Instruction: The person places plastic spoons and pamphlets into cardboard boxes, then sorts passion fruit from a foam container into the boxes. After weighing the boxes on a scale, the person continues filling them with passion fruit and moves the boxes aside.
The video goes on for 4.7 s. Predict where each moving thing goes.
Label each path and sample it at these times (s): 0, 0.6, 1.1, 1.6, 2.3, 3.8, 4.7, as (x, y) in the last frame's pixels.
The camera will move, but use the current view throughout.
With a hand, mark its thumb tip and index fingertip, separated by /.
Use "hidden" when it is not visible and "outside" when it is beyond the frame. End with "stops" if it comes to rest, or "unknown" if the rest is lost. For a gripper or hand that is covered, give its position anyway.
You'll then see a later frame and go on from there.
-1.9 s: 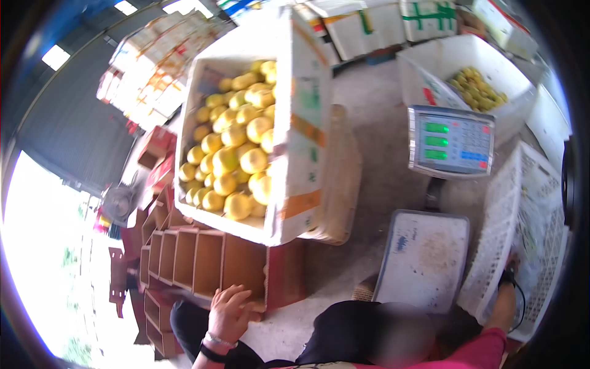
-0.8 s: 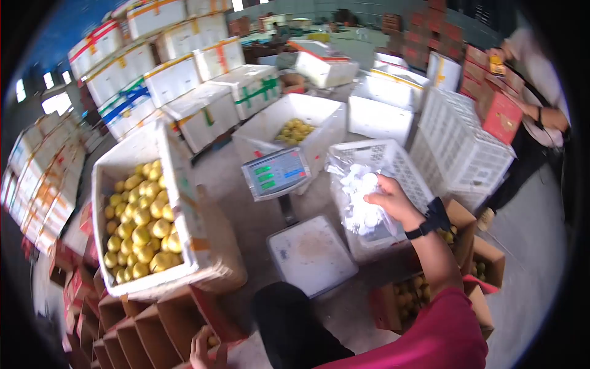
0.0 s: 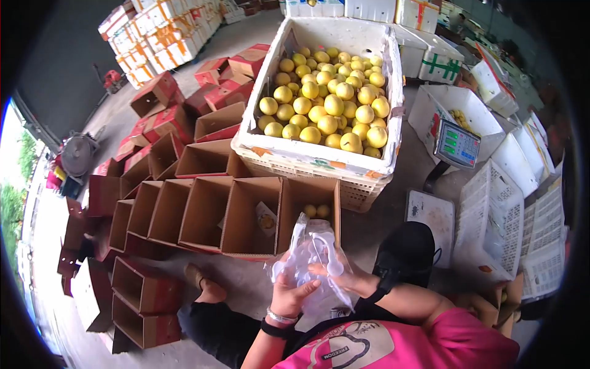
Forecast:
bunch of wrapped plastic spoons: (312, 263) (220, 252) (178, 240) (163, 224) (143, 205) (156, 174) (125, 182)
wrapped plastic spoon: hidden (252, 254) (215, 234) hidden hidden hidden hidden
left hand: (320, 286)/(300, 251) (217, 261)/(210, 241) (185, 248)/(171, 232) (164, 236)/(161, 214) (142, 214)/(142, 195) (153, 180)/(157, 165) (124, 181)/(124, 175)
right hand: (315, 261)/(307, 246) (255, 241)/(248, 244) (226, 205)/(223, 213) (173, 193)/(178, 190) (154, 175)/(159, 171) (189, 110)/(189, 111) (160, 144)/(160, 144)

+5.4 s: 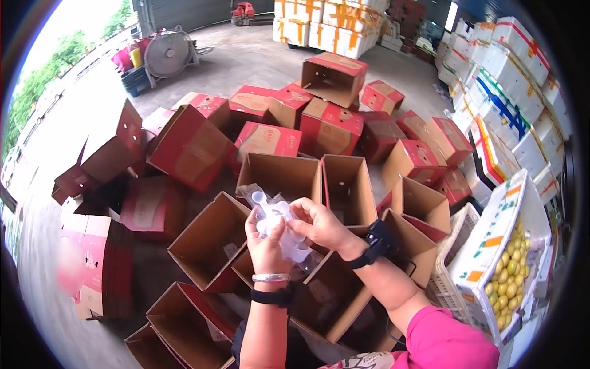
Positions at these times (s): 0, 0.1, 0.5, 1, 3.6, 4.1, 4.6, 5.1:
bunch of wrapped plastic spoons: (277, 226) (280, 228) (273, 251) (194, 260) hidden hidden hidden hidden
wrapped plastic spoon: hidden hidden (276, 218) (230, 215) hidden hidden hidden hidden
left hand: (281, 220)/(259, 206) (281, 223)/(264, 207) (282, 258)/(264, 220) (204, 260)/(174, 239) unknown
right hand: (289, 223)/(287, 214) (298, 217)/(294, 211) (284, 217)/(277, 208) (230, 202)/(231, 200) unknown

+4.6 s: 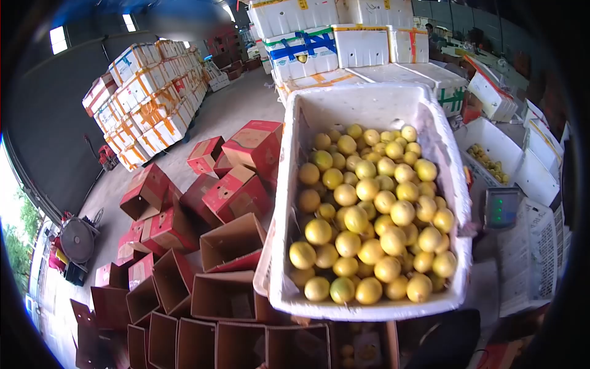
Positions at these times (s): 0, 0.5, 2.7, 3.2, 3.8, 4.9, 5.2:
white foam container of passion fruit: (369, 203) (369, 203) (369, 203) (369, 203) (375, 205) (385, 246) (387, 238)

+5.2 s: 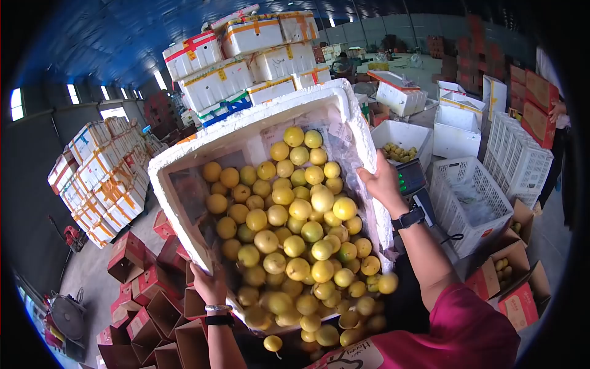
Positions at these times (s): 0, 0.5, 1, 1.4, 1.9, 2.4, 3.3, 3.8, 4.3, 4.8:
white foam container of passion fruit: (277, 212) (275, 215) (273, 217) (285, 205) (289, 209) (273, 208) (280, 203) (277, 201) (274, 202) (282, 198)
yellow passion fruit: hidden hidden (295, 283) (338, 274) (416, 260) (275, 223) (380, 87) hidden hidden hidden
pair of yellow passion fruits: hidden hidden hidden hidden hidden hidden (314, 151) (294, 143) (296, 164) (399, 75)
left hand: (217, 265)/(201, 260) (217, 265)/(201, 258) (218, 264)/(205, 260) (218, 265)/(202, 255) (219, 266)/(202, 256) (221, 270)/(206, 265) (221, 275)/(203, 267) stops
right hand: (359, 169)/(369, 155) (358, 169)/(368, 153) (294, 289)/(289, 272) (345, 277)/(331, 263) (421, 269)/(405, 251) (273, 218)/(266, 201) (385, 131)/(389, 109) (293, 163)/(290, 130) (292, 182)/(294, 151) (390, 97)/(397, 71)

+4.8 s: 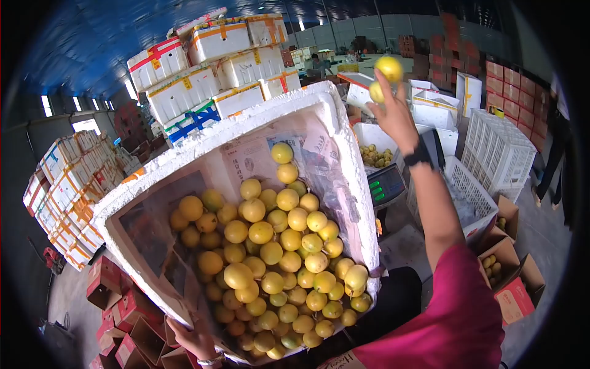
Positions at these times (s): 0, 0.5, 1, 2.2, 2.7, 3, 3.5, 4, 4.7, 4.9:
white foam container of passion fruit: (251, 226) (249, 232) (249, 242) (272, 257) (267, 242) (264, 237) stops
yellow passion fruit: hidden hidden (247, 200) (283, 262) (327, 246) (347, 254) (299, 318) (315, 317) (357, 126) hidden
yellow passion fruit: hidden hidden hidden (296, 273) (346, 253) (365, 267) (337, 323) (338, 326) (362, 141) hidden
left hand: (195, 320)/(175, 310) (195, 321)/(177, 315) (193, 315)/(176, 310) (196, 260)/(186, 255) (198, 237)/(190, 231) (200, 251)/(183, 238) (296, 330)/(300, 314) (316, 329)/(313, 314) (300, 328)/(299, 320) (295, 326)/(288, 315)
right hand: (373, 106)/(382, 75) (265, 197)/(256, 182) (241, 210)/(245, 196) (280, 272)/(275, 260) (352, 240)/(329, 234) (363, 254)/(343, 247) (319, 298)/(310, 322) (317, 324)/(314, 312) (367, 123)/(375, 125) (303, 225)/(293, 210)

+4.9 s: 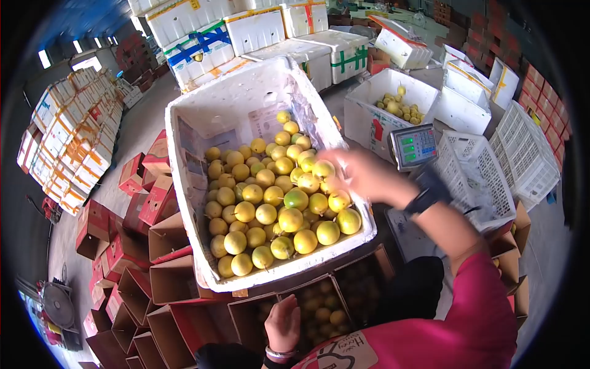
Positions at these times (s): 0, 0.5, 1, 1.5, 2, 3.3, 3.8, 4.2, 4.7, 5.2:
open red cardboard box: (318, 309) (318, 309) (318, 309) (318, 309) (321, 315) (326, 360) (322, 333) (321, 330) (325, 331) (340, 332)
left hand: (297, 310)/(289, 296) (249, 240)/(239, 223) (256, 352)/(251, 339) outside (325, 357)/(327, 354) outside outside (312, 366)/outside (316, 366)/(305, 368) (304, 365)/(298, 365)
right hand: (330, 182)/(320, 157) (288, 188)/(273, 174) (350, 251)/(346, 244) (321, 323)/(315, 317) (317, 286)/(317, 274) (331, 348)/(335, 348) (368, 330)/(373, 329) (314, 328)/(314, 314) (311, 330)/(311, 322) (364, 296)/(367, 281)

